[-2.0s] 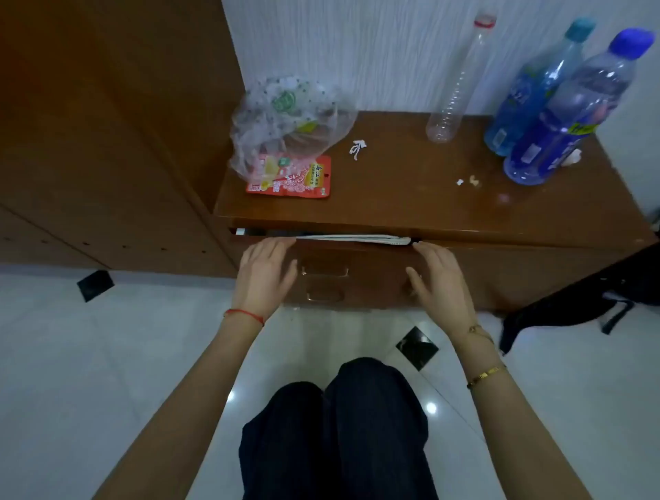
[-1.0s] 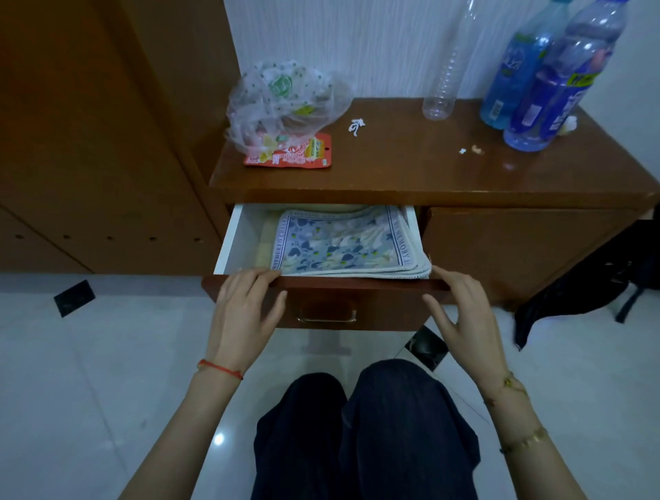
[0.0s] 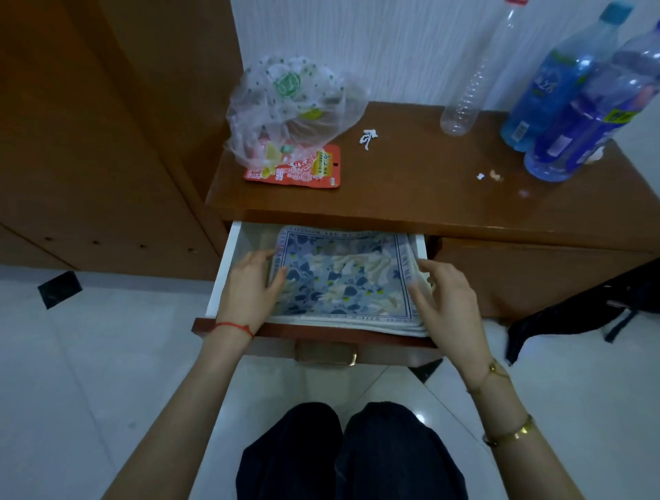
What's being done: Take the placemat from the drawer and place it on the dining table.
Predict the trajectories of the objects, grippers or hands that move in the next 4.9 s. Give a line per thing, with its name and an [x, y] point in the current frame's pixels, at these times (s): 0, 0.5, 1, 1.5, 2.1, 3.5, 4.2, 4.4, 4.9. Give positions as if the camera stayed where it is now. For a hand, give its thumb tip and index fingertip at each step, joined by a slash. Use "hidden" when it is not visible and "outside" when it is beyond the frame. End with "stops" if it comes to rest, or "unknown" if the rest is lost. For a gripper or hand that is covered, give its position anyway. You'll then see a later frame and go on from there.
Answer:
blue floral placemat: [343, 276] [340, 295] [343, 303] [340, 310] [367, 357] hidden hidden hidden hidden
left hand: [282, 267]/[275, 252] [287, 289]/[269, 303] [276, 305]/[267, 300] [270, 314]/[262, 291] outside/[198, 398] unknown
right hand: [412, 283]/[418, 260] [407, 294]/[415, 270] [412, 293]/[423, 272] [449, 323]/[450, 307] outside unknown

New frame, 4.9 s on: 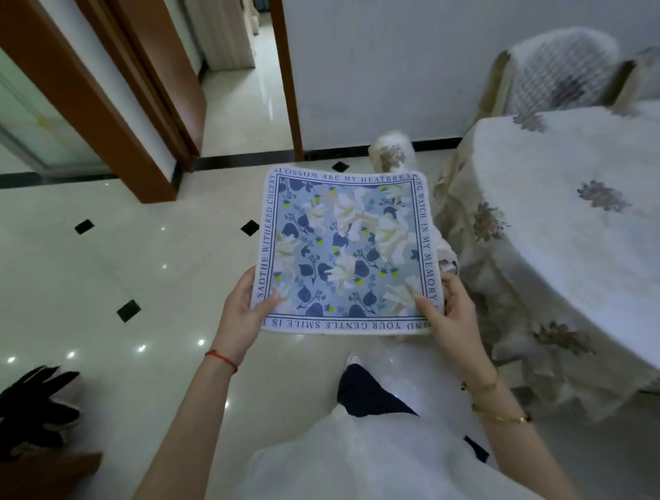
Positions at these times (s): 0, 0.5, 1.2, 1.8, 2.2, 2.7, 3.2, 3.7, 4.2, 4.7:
blue floral placemat: [348, 249] [437, 140] [521, 145] [553, 178] [547, 190] stops
left hand: [283, 293]/[277, 266] [379, 148]/[383, 128] [470, 126]/[482, 118] [509, 156]/[523, 149] [506, 168]/[515, 163] [521, 162]/[532, 155] [563, 184]/[582, 177] [552, 176]/[571, 166] [539, 179]/[558, 167] [519, 184]/[538, 175]
right hand: [417, 296]/[424, 276] [478, 192]/[492, 180] [520, 189]/[538, 189] [550, 212]/[564, 217] [547, 220]/[561, 226] [558, 215]/[583, 223] [569, 190]/[595, 192] [583, 209]/[620, 218] [561, 206]/[594, 209] [526, 195]/[556, 197]

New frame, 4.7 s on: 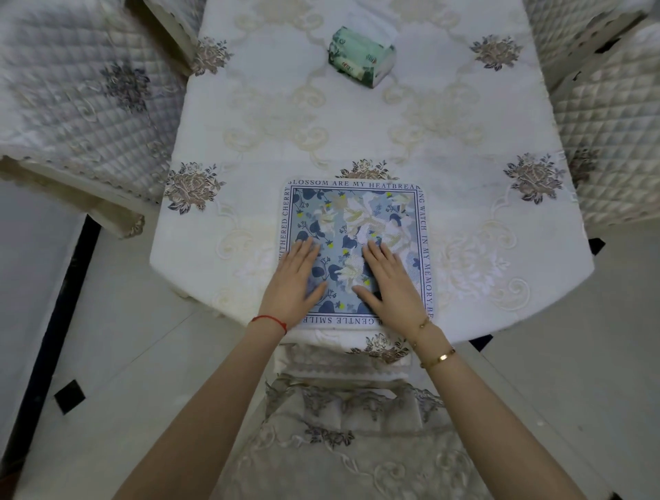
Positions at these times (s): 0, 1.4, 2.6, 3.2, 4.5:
left hand: [326, 279]/[315, 243] [316, 260]/[307, 224] [337, 243]/[329, 209] [322, 287]/[308, 247] [335, 272]/[315, 230]
right hand: [354, 285]/[366, 246] [368, 257]/[377, 223] [346, 244]/[351, 214] [365, 293]/[379, 252] [366, 273]/[377, 233]

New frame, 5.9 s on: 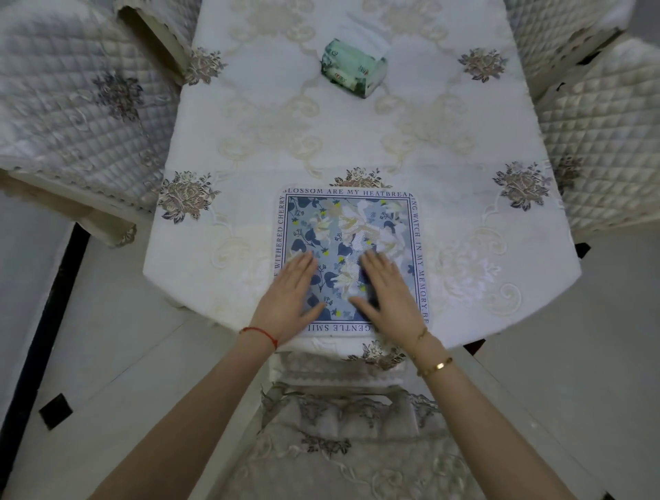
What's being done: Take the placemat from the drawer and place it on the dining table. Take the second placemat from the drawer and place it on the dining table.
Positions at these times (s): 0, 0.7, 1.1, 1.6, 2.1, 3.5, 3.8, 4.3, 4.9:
left hand: [327, 300]/[313, 257] [295, 331]/[285, 291] [331, 393]/[332, 353] outside outside outside outside outside outside
right hand: [350, 295]/[363, 255] [414, 342]/[430, 310] [514, 449]/[524, 420] outside outside outside outside outside outside

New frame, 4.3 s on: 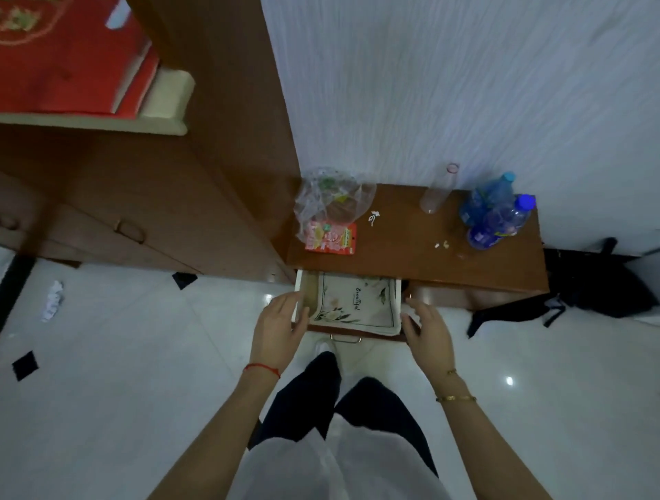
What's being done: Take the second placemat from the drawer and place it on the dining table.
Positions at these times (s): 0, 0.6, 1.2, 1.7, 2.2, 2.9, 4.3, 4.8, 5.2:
white floral 'Beautiful' placemat: [356, 302] [356, 302] [356, 301] [355, 305] [350, 323] [344, 320] outside hidden hidden
left hand: [303, 311]/[305, 296] [321, 294]/[319, 284] [324, 313]/[313, 312] [321, 317]/[313, 304] [316, 348]/[307, 331] [292, 360]/[286, 332] outside unknown
right hand: [404, 316]/[407, 304] [386, 304]/[391, 296] [387, 309]/[392, 297] [392, 317]/[394, 308] [391, 343]/[394, 329] [398, 350]/[404, 330] outside outside unknown

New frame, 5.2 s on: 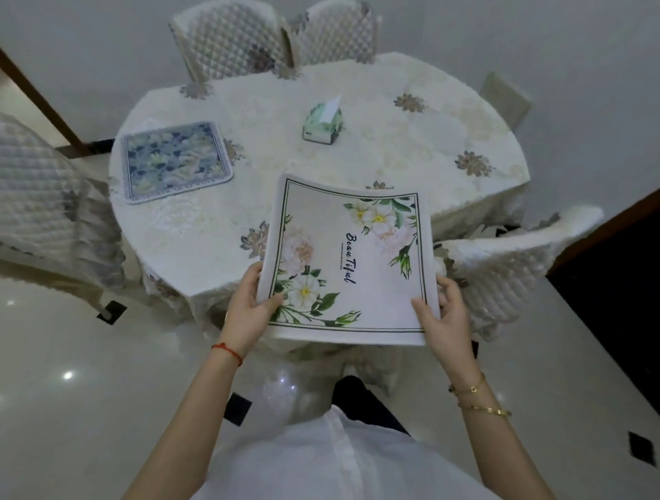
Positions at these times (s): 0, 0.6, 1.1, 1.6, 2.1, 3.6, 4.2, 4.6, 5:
white floral 'Beautiful' placemat: [350, 260] [325, 186] [306, 194] [306, 198] stops
left hand: [282, 296]/[276, 263] [289, 214]/[277, 194] [275, 217]/[263, 201] [275, 223]/[259, 209] [275, 227]/[258, 212] [285, 182]/[272, 162] [272, 197]/[255, 178] [294, 213]/[280, 194] [286, 226]/[271, 205]
right hand: [415, 299]/[424, 278] [376, 191]/[381, 176] [349, 196]/[354, 188] [354, 206]/[357, 189] [355, 208]/[359, 191] [309, 174]/[308, 159] [330, 182]/[331, 165] [317, 208]/[314, 190] [340, 210]/[340, 192]

